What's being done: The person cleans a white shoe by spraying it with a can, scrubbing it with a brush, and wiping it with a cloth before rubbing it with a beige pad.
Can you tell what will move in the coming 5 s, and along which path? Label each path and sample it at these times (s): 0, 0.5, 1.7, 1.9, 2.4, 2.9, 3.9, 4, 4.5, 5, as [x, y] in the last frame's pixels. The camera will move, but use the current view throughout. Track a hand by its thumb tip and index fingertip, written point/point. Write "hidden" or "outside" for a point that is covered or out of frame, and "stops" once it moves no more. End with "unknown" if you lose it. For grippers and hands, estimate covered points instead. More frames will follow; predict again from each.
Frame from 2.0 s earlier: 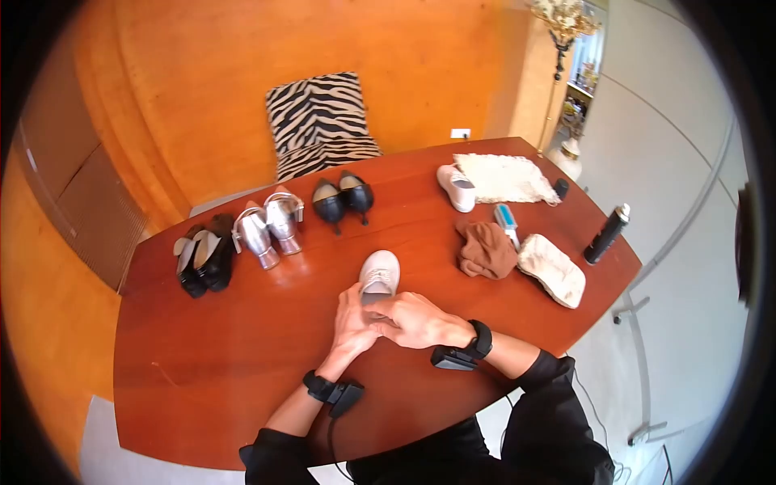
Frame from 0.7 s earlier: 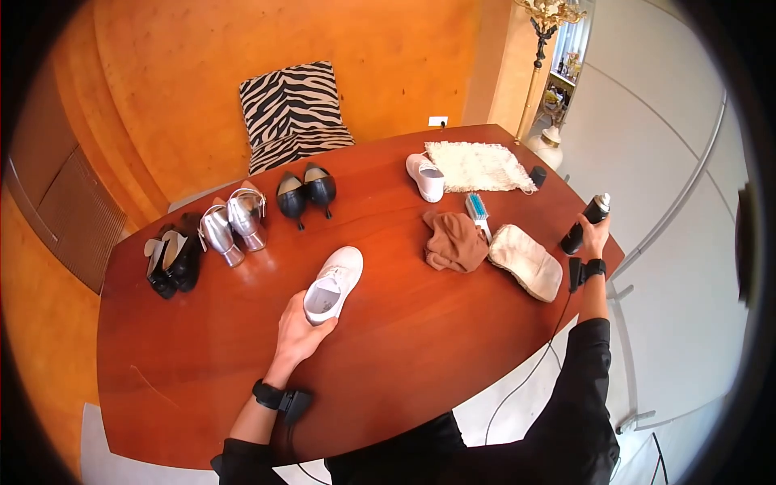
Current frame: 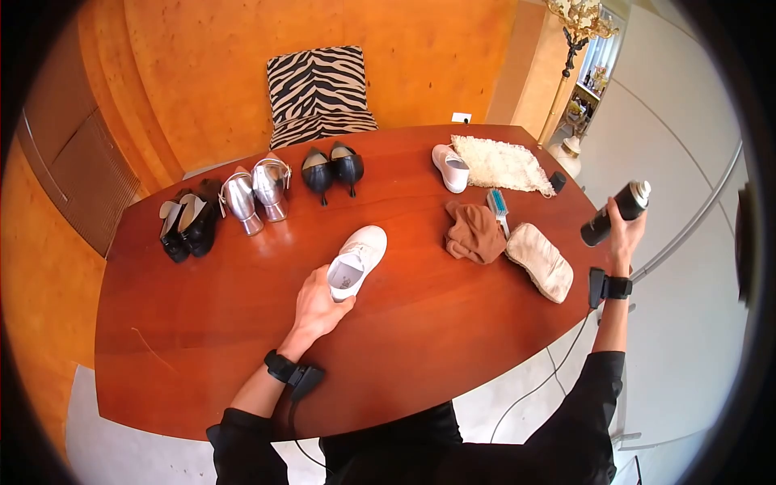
white lace-up sneaker: [356, 263] [363, 266] [337, 257] [339, 259] [333, 254] [334, 249] [356, 257] [349, 256] [337, 252] [347, 263]
black spray can: [614, 213] [476, 235] [360, 281] [389, 250] [375, 258] [372, 264] [390, 260] [378, 284] [369, 306] [480, 241]
left hand: [352, 299]/[333, 270] [350, 300]/[336, 269] [323, 263]/[331, 269] [324, 262]/[331, 270] [325, 262]/[328, 264] [329, 271]/[306, 249] [339, 295]/[345, 259] [340, 294]/[340, 258] [328, 264]/[326, 261] [340, 281]/[319, 263]
right hand: [612, 199]/[628, 198] [448, 232]/[506, 161] [366, 298]/[356, 237] [384, 258]/[395, 210] [377, 271]/[385, 212] [372, 275]/[356, 227] [379, 270]/[372, 214] [369, 296]/[354, 240] [367, 319]/[343, 268] [462, 225]/[497, 174]

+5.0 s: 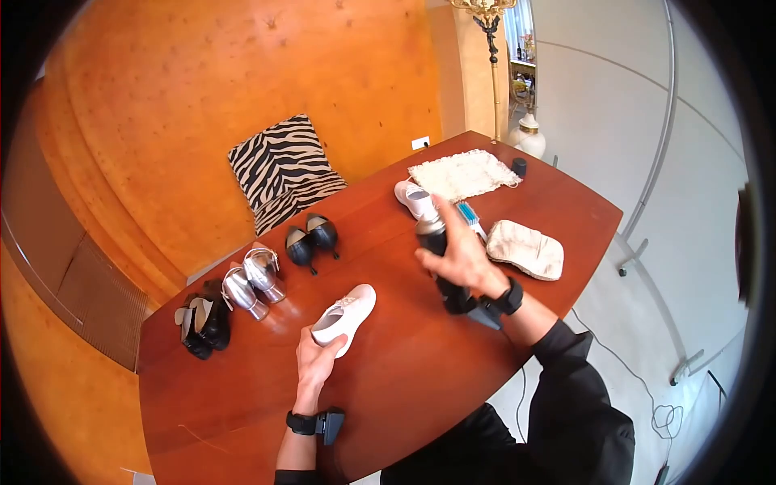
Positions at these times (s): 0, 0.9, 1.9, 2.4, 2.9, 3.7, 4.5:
black spray can: [443, 261] [574, 203] stops
white and blue scrub brush: [470, 218] [470, 218] [470, 218] [470, 218] [482, 203] [461, 223] [381, 270]
left hand: [342, 335]/[322, 326] [350, 348]/[328, 332] [354, 349]/[329, 332] [355, 350]/[328, 335] [354, 350]/[329, 335] [344, 348]/[321, 334] [311, 311]/[307, 314]
right hand: [423, 253]/[437, 196] [566, 185]/[595, 171] [497, 213]/[501, 210] [476, 229]/[481, 226] [483, 210]/[492, 212] [464, 226]/[463, 233] [409, 284]/[410, 272]

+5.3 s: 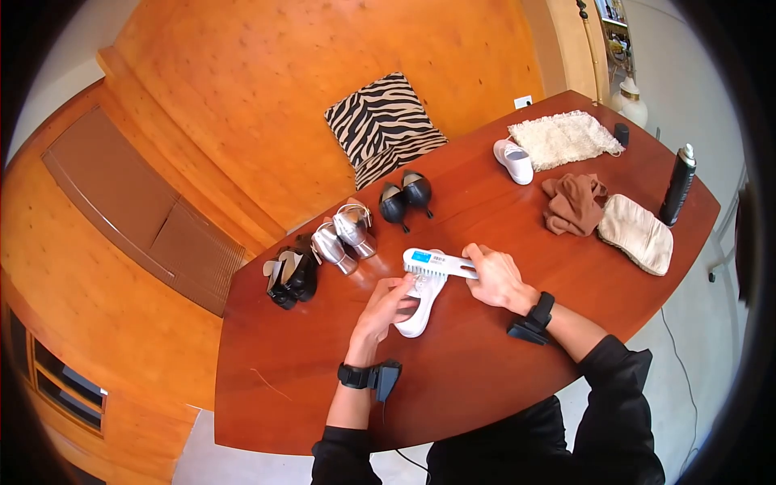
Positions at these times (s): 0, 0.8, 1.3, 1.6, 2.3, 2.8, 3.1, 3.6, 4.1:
white lace-up sneaker: [421, 295] [421, 289] [415, 280] [411, 275] [423, 279] [425, 278] [426, 277] [426, 278] [437, 287]
white and blue scrub brush: [441, 264] [448, 268] [445, 269] [442, 269] [450, 269] [453, 273] [456, 267] [457, 267] [454, 278]
left hand: [409, 274]/[408, 284] [435, 324]/[419, 308] [447, 328]/[418, 299] [447, 323]/[411, 298] [461, 332]/[429, 298] unknown
right hand: [473, 274]/[472, 258] [477, 277]/[478, 267] [475, 284]/[475, 271] [474, 285]/[470, 266] [474, 288]/[477, 272] [476, 288]/[481, 274] [476, 285]/[483, 273] [474, 285]/[484, 275] [472, 294]/[483, 283]

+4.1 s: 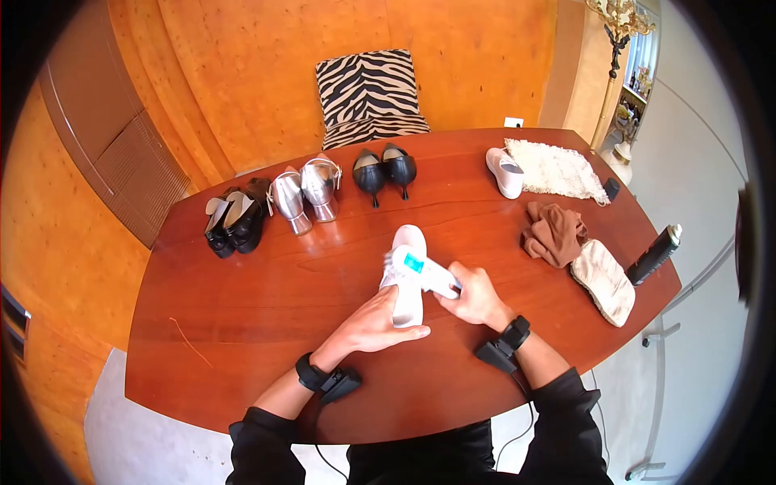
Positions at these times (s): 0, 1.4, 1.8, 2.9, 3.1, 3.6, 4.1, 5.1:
white lace-up sneaker: [406, 276] [390, 275] [388, 275] [380, 275] [380, 275] [378, 274] [378, 274] [370, 274]
white and blue scrub brush: [427, 272] [411, 300] [406, 310] [402, 321] [400, 322] [400, 324] [402, 317] [407, 317]
left hand: [423, 331]/[409, 291] [358, 259]/[397, 276] [358, 258]/[396, 283] [356, 257]/[389, 267] [360, 259]/[390, 267] [362, 252]/[386, 262] [375, 258]/[394, 282] [360, 248]/[386, 264]
right hand: [441, 294]/[454, 285] [439, 312]/[448, 302] [437, 314]/[443, 304] [437, 313]/[441, 309] [435, 317]/[439, 313] [435, 320]/[437, 314] [435, 314]/[437, 308] [437, 314]/[437, 303]

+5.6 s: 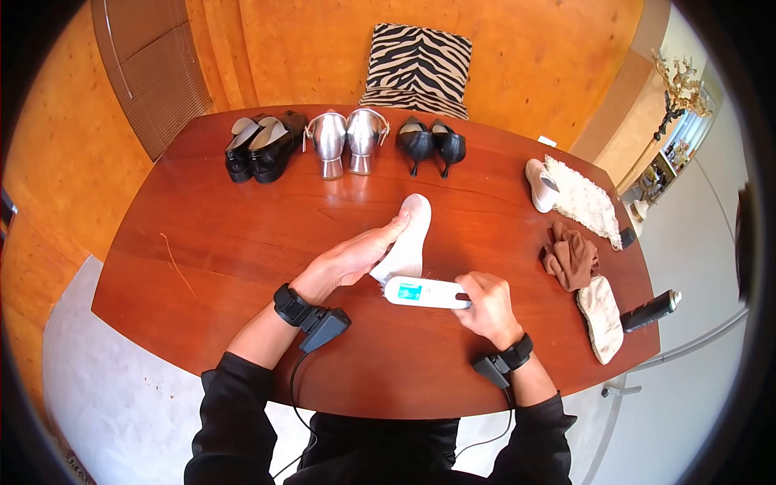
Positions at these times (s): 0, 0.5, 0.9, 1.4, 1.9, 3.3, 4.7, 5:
white and blue scrub brush: [427, 293] [428, 287] [434, 281] [437, 280] [445, 273] [434, 291] [445, 276] [427, 298]
left hand: [405, 207]/[421, 239] [407, 214]/[422, 239] [409, 205]/[421, 230] [395, 196]/[415, 230] [389, 189]/[410, 219] [402, 205]/[419, 246] [411, 210]/[426, 250] [404, 206]/[420, 235]
right hand: [456, 299]/[460, 288] [463, 292]/[466, 281] [469, 287]/[472, 281] [468, 288]/[474, 279] [473, 283]/[481, 275] [462, 294]/[470, 288] [476, 283]/[477, 270] [463, 296]/[462, 283]

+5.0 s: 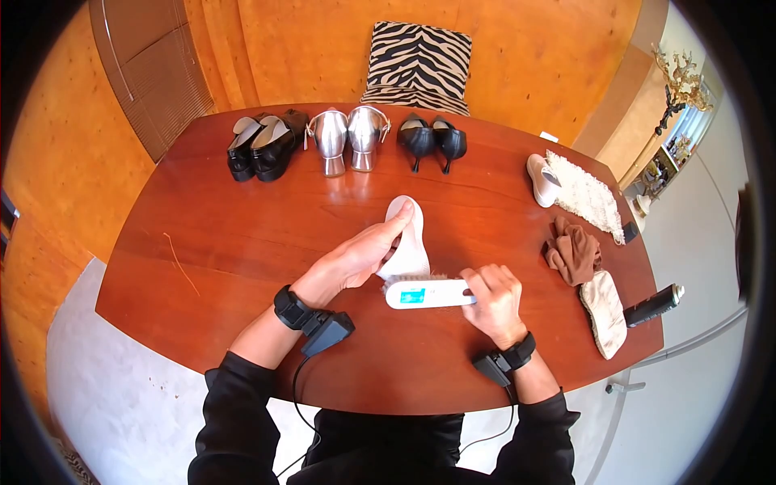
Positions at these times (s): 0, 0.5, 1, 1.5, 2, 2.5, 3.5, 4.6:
white lace-up sneaker: [407, 242] [407, 243] [406, 243] [407, 245] [406, 247] [405, 248] [414, 262] [418, 261]
white and blue scrub brush: [429, 293] [433, 290] [437, 286] [434, 287] [437, 296] [442, 286] [447, 283] [438, 288]
left hand: [406, 202]/[422, 231] [409, 205]/[420, 230] [410, 206]/[422, 234] [414, 209]/[425, 245] [411, 208]/[423, 240] [413, 209]/[424, 246] [426, 231]/[417, 272] [421, 228]/[404, 277]

